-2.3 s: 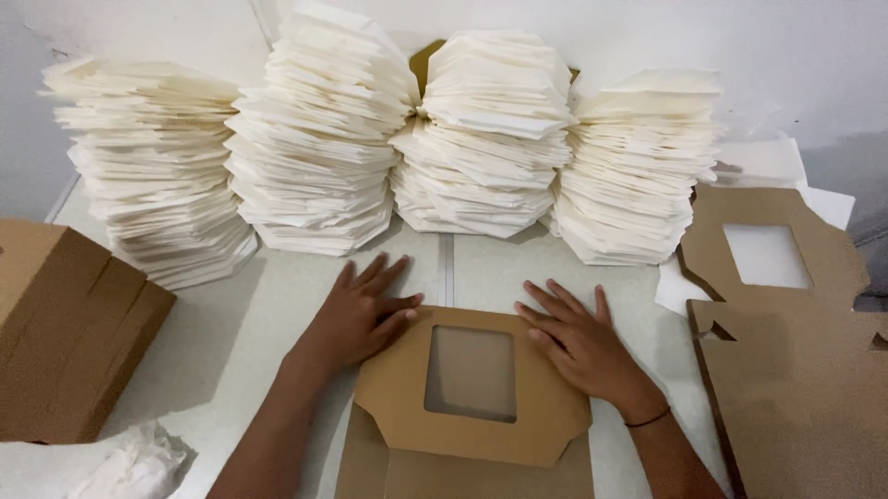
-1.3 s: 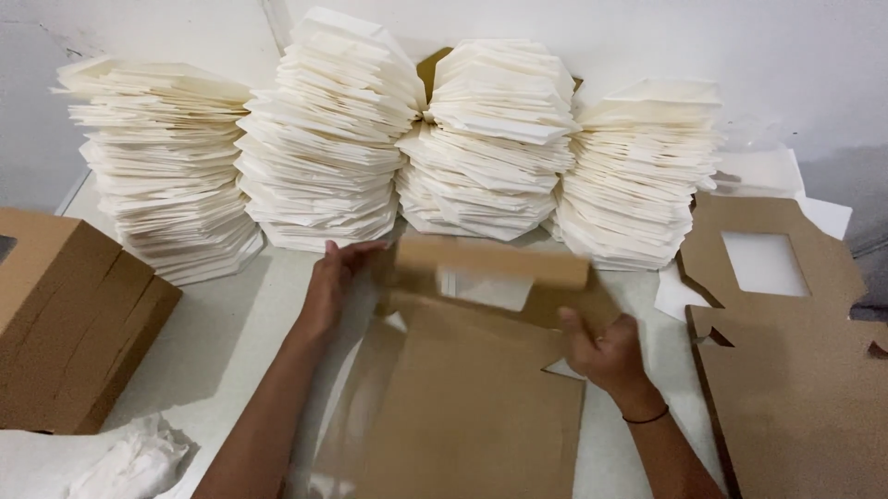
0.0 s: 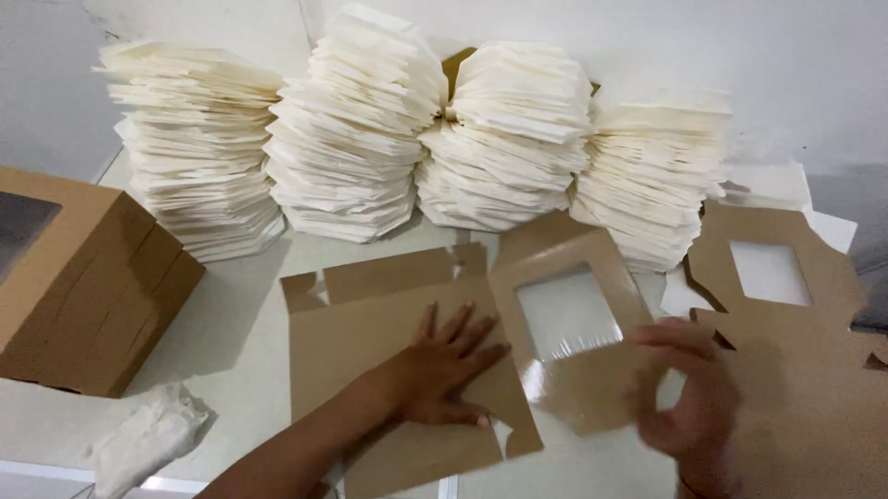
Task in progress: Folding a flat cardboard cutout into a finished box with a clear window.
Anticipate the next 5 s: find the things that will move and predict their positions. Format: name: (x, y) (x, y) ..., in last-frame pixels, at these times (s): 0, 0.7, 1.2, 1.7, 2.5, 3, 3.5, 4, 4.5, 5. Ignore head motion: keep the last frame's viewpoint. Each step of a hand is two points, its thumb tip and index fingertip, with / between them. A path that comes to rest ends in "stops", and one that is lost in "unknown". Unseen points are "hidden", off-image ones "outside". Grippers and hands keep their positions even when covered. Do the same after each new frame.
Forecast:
brown cardboard box cutout with clear window: (465, 353) (513, 341) (507, 344) (509, 336) (509, 330) (507, 326) (506, 327) (513, 341) stops
left hand: (491, 424)/(506, 341) (475, 438)/(509, 366) (516, 420)/(501, 405) (513, 407)/(525, 380) (514, 400)/(528, 372) (520, 404)/(526, 352) (506, 419)/(521, 353) (440, 363)/(460, 308) (450, 366)/(462, 306) (448, 364)/(461, 311)
right hand: (626, 387)/(646, 353) (530, 455)/(527, 414) (530, 420)/(533, 413) (526, 407)/(549, 359) (539, 413)/(540, 351) (510, 412)/(535, 352) (544, 413)/(542, 355) (508, 453)/(513, 405) (501, 452)/(492, 439) (489, 415)/(483, 399)

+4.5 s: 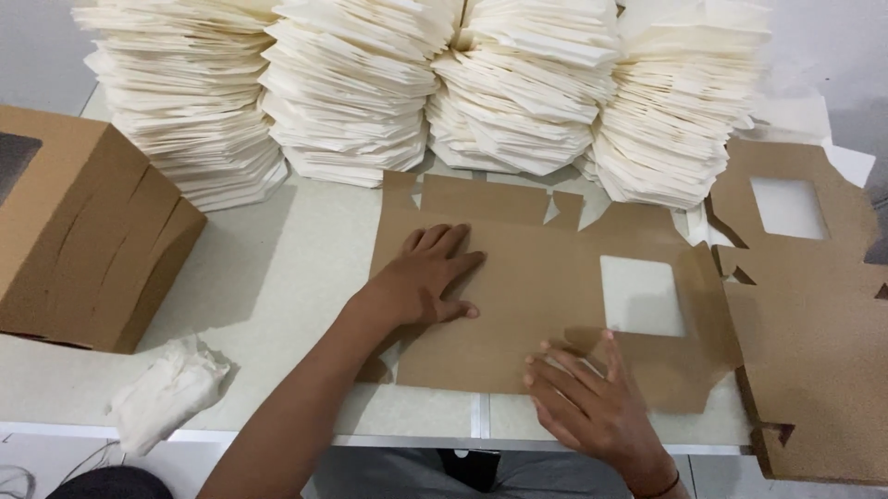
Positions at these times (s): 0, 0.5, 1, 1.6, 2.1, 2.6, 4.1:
left hand: (474, 315)/(483, 256) (473, 314)/(482, 261) (456, 336)/(452, 314) (429, 313)/(431, 297) (440, 329)/(452, 239) (423, 333)/(446, 234) (399, 334)/(434, 227)
right hand: (535, 394)/(527, 382) (520, 360)/(514, 345) (518, 334)/(516, 297) (475, 378)/(471, 338) (450, 396)/(459, 331) (418, 389)/(437, 331) (514, 383)/(529, 340)

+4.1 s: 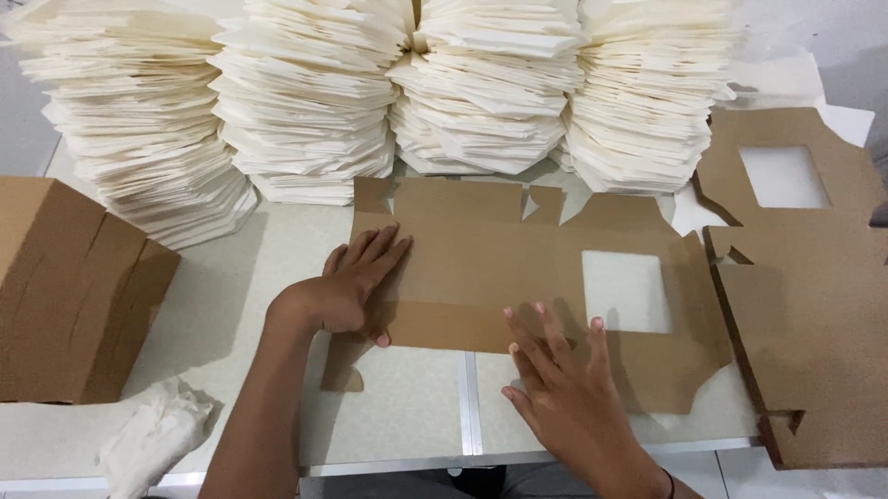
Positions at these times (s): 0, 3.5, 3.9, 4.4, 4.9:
brown cardboard box cutout with clear window: (524, 280) (510, 282) (511, 305) (525, 305) (525, 305)
right hand: (504, 393)/(516, 346) (486, 391)/(488, 347) (507, 406)/(492, 373) (489, 413)/(491, 380) (375, 417)/(381, 386)

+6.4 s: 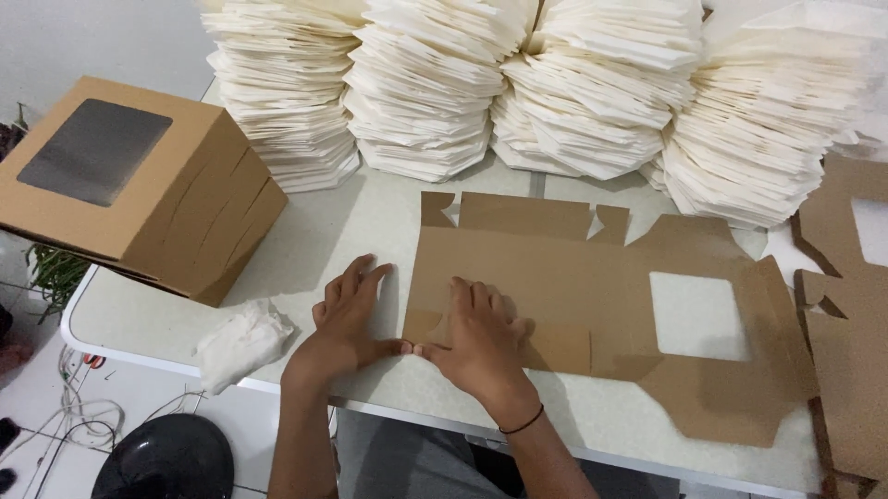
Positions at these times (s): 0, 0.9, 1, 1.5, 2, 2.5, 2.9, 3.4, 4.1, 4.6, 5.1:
brown cardboard box cutout with clear window: (594, 302) (573, 327) (573, 326) (555, 329) (536, 350) (559, 361) (590, 348) (568, 290) (561, 272) (558, 264) (560, 255)
left hand: (407, 353)/(393, 271) (367, 306)/(357, 265) (373, 299)/(351, 251) (385, 264)/(383, 230) (375, 425)/(374, 369) (459, 415)/(459, 367) (457, 407)/(472, 358) (496, 261)/(460, 185) (516, 428)/(519, 378) (515, 398)/(510, 356) (490, 347)/(504, 353)
right hand: (425, 348)/(455, 281) (404, 424)/(405, 392) (403, 409)/(403, 414) (402, 441)/(409, 447) (634, 397)/(691, 366) (642, 368)/(639, 349) (730, 413)/(720, 408) (665, 264)/(699, 231) (588, 436)/(594, 401) (586, 411)/(597, 366) (603, 376)/(596, 363)

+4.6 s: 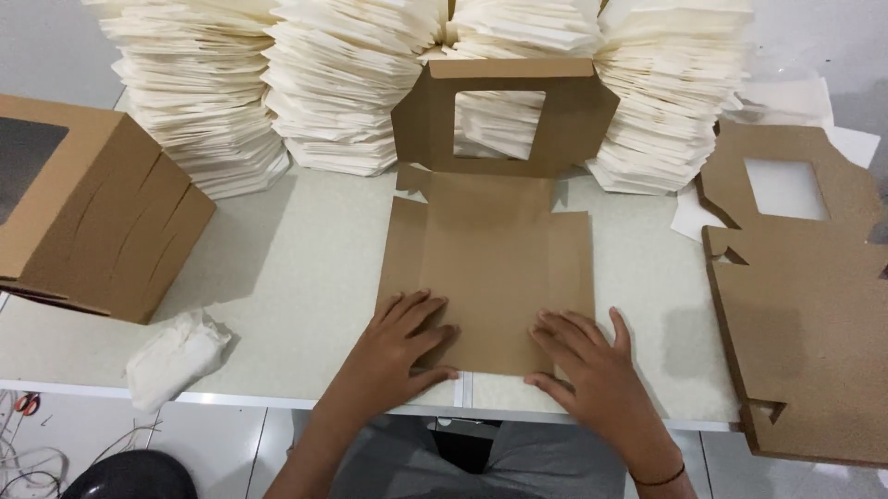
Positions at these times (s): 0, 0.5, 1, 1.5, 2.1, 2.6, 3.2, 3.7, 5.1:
brown cardboard box cutout with clear window: (488, 243) (489, 233) (489, 220) (490, 215) (473, 202) (476, 203) (477, 204) (478, 204) (483, 226)
left hand: (458, 373)/(451, 334) (432, 329)/(445, 332) (454, 287)/(469, 273) (509, 313)/(523, 266) (479, 307)/(497, 244) (483, 316)/(497, 230) (445, 318)/(462, 217) (407, 313)/(428, 209) (413, 250)/(398, 165)
right hand: (528, 378)/(534, 335) (538, 342)/(531, 331) (529, 303)/(524, 288) (508, 322)/(522, 284) (469, 317)/(496, 269) (472, 320)/(486, 265) (497, 320)/(494, 262) (532, 321)/(518, 258) (557, 257)/(562, 201)

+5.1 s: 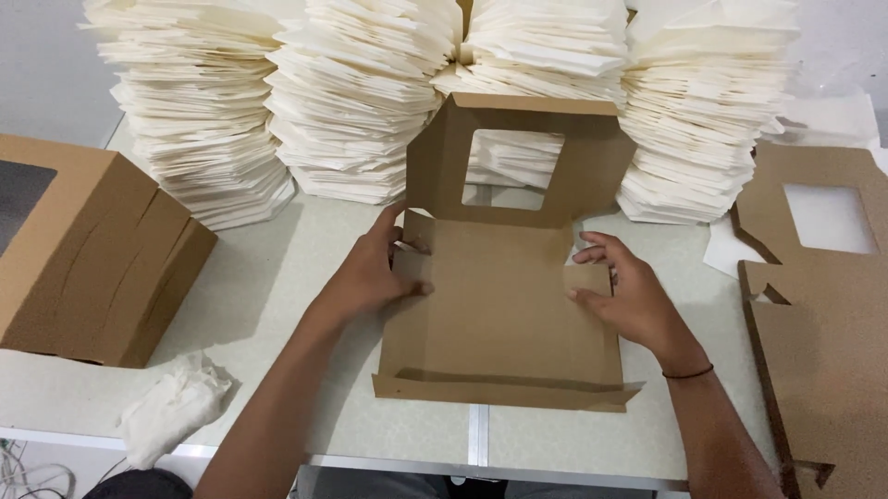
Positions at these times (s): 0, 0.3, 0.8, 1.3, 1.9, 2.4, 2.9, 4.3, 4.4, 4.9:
brown cardboard box cutout with clear window: (499, 263) (508, 246) (505, 265) (507, 269) (505, 269) (501, 274) (505, 288) (484, 388) (481, 391) (480, 404)
left hand: (425, 292)/(409, 198) (424, 278)/(399, 189) (437, 274)/(443, 240) (439, 271)/(448, 245) (429, 266)/(436, 237) (431, 274)/(442, 248) (433, 270)/(439, 249) (414, 332)/(458, 331) (442, 335)/(468, 328) (466, 347)/(489, 335)
right hand: (580, 296)/(585, 234) (586, 287)/(613, 227) (563, 291)/(570, 253) (559, 283)/(566, 268) (582, 259)/(577, 260) (585, 275)/(615, 223) (558, 304)/(576, 290) (590, 377)/(541, 345) (555, 363)/(536, 342) (506, 358)/(496, 317)

